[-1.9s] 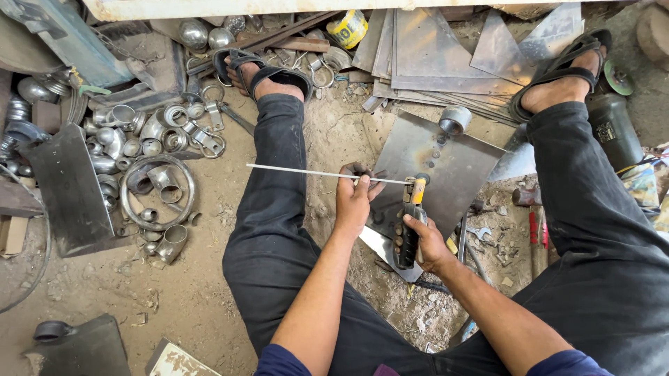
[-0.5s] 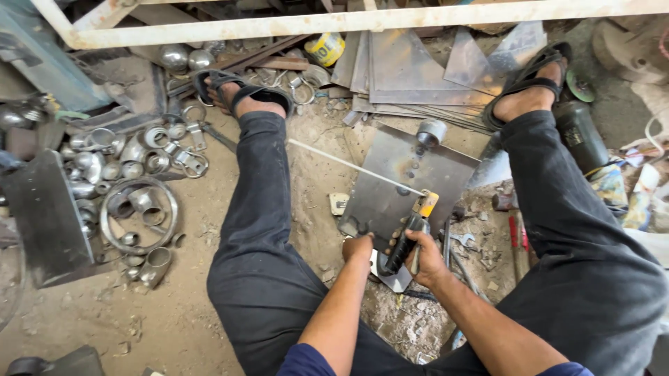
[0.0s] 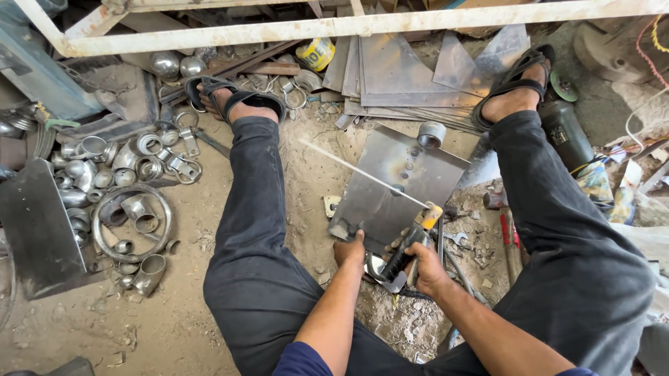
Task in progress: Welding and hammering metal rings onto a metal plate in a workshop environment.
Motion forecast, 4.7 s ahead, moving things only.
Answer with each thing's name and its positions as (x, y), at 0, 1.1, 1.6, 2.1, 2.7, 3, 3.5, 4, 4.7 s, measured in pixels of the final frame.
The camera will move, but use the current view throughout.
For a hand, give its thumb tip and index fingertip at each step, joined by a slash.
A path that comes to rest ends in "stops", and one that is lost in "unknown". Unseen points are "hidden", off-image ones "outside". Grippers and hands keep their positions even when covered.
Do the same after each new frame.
rectangular steel plate with weld marks: (397, 191) (390, 194) (389, 190) (380, 185) (374, 185) (377, 183) (379, 174) stops
yellow and black electrode holder: (411, 240) (468, 266) (582, 289) (623, 321) (540, 285) (550, 286) (559, 276) (560, 277) (530, 264)
thin welding rod: (365, 173) (441, 162) (527, 179) (531, 204) (467, 201) (480, 200) (485, 184) (489, 190) (463, 185)
left hand: (362, 231)/(347, 241) (347, 213)/(328, 215) (354, 210)/(331, 205) (341, 193)/(328, 188) (337, 196)/(324, 190) (339, 195)/(324, 191) (339, 183)/(325, 180) (338, 177)/(323, 173) (334, 180)/(321, 175)
right hand: (408, 250)/(403, 233) (455, 257)/(464, 252) (560, 301)/(570, 276) (580, 337)/(621, 307) (505, 304)/(546, 281) (511, 303)/(551, 278) (518, 291)/(563, 270) (519, 293)/(564, 274) (493, 280)/(533, 259)

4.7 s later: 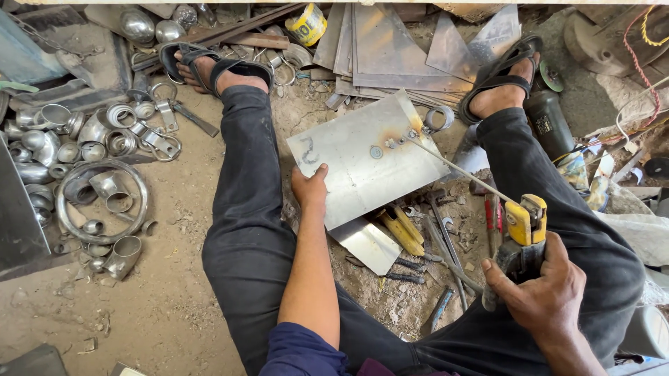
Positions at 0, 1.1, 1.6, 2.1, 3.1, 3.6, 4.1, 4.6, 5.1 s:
yellow and black electrode holder: (522, 245) (524, 256) (522, 254) (530, 261) (538, 260) (528, 260) (537, 254) (524, 268) (518, 267)
thin welding rod: (460, 170) (462, 175) (461, 175) (470, 176) (478, 174) (465, 179) (468, 172) (469, 183) (459, 183)
right hand: (487, 261)/(524, 241) (490, 269)/(527, 253) (488, 269)/(524, 250) (492, 273)/(532, 254) (499, 271)/(540, 250) (493, 272)/(529, 255) (502, 266)/(531, 254) (487, 281)/(527, 255) (483, 278)/(522, 257)

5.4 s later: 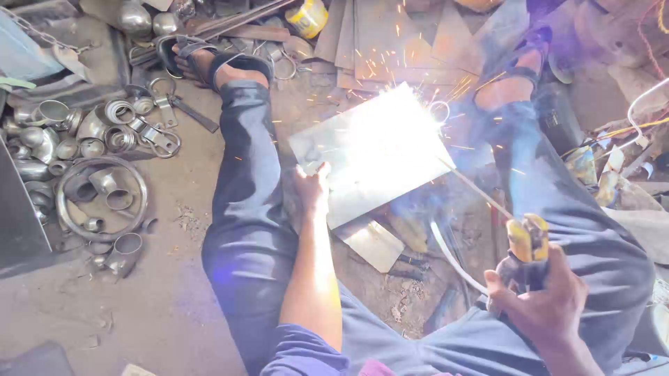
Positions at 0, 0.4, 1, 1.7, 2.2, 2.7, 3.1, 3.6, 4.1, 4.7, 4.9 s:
yellow and black electrode holder: (524, 262) (530, 263) (523, 261) (524, 264) (549, 272) (538, 269) (525, 268) (537, 272) (523, 267) (529, 266) (522, 267)
thin welding rod: (463, 179) (471, 179) (464, 181) (464, 182) (495, 178) (478, 179) (467, 185) (484, 186) (465, 184) (471, 178) (465, 183)
right hand: (490, 277)/(527, 261) (495, 273)/(533, 253) (490, 274)/(527, 250) (489, 276)/(527, 254) (502, 278)/(546, 254) (499, 279)/(540, 260) (492, 280)/(530, 258) (497, 280)/(539, 255) (488, 278)/(526, 252) (494, 276)/(531, 255) (488, 276)/(526, 254)

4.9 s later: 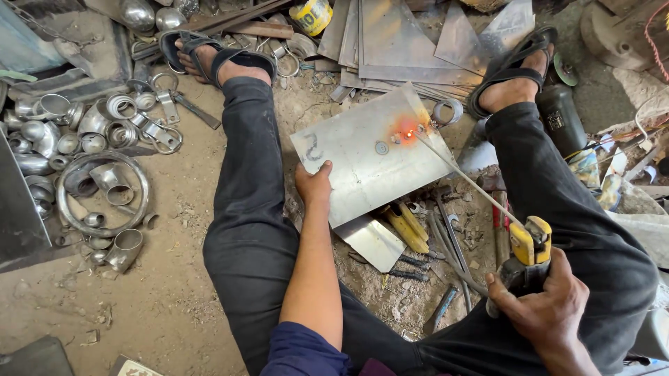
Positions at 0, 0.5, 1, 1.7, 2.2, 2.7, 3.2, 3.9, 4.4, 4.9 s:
yellow and black electrode holder: (525, 265) (533, 267) (525, 267) (545, 256) (576, 254) (515, 270) (527, 275) (532, 279) (523, 275) (522, 275)
thin welding rod: (468, 181) (481, 181) (467, 180) (483, 174) (516, 167) (465, 184) (474, 185) (476, 180) (469, 188) (470, 185)
right hand: (490, 274)/(529, 253) (495, 276)/(536, 255) (489, 276)/(528, 253) (508, 269)/(533, 255) (538, 262)/(563, 248) (480, 278)/(519, 255) (490, 285)/(523, 268) (492, 283)/(539, 255) (486, 284)/(523, 264) (486, 283)/(526, 261)

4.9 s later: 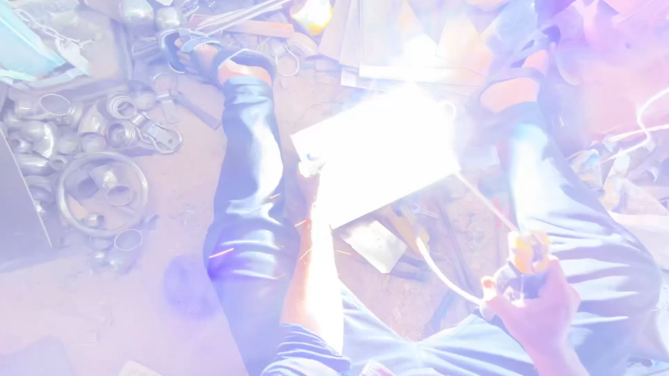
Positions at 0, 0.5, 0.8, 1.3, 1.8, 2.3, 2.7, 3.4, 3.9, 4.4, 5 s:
yellow and black electrode holder: (523, 274) (520, 273) (520, 271) (522, 273) (519, 271) (486, 279) (542, 272) (525, 276) (520, 275) (525, 276) (517, 276)
thin welding rod: (470, 185) (467, 188) (466, 187) (468, 186) (466, 189) (436, 202) (482, 180) (469, 186) (467, 189) (473, 188) (463, 191)
right hand: (486, 282)/(526, 260) (486, 282)/(521, 265) (484, 283)/(517, 265) (485, 282)/(523, 264) (483, 282)/(519, 264) (475, 284)/(500, 264) (504, 278)/(540, 252) (488, 283)/(521, 263) (485, 283)/(519, 265) (487, 283)/(523, 261) (482, 284)/(516, 265)

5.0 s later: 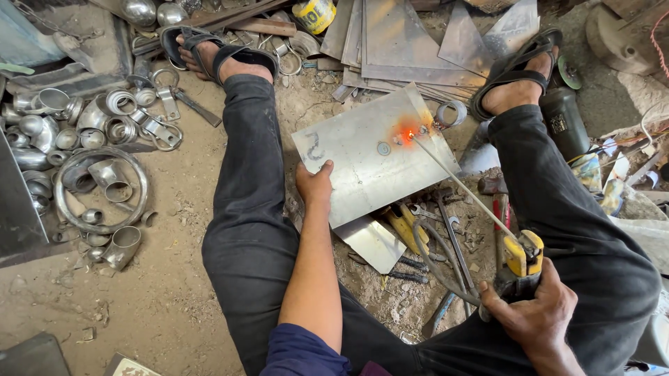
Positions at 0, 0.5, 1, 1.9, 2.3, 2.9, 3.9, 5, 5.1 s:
yellow and black electrode holder: (518, 275) (531, 276) (519, 274) (522, 276) (518, 273) (543, 275) (481, 269) hidden hidden
thin welding rod: (465, 189) (484, 184) (467, 188) (471, 191) (466, 190) (490, 177) (391, 256) hidden hidden
right hand: (484, 282)/(518, 264) (491, 280)/(538, 248) (483, 282)/(519, 263) (485, 283)/(520, 266) (482, 281)/(517, 261) (500, 280)/(548, 252) (479, 303)/(480, 268) (319, 277)/(317, 278) (362, 280)/(361, 282)

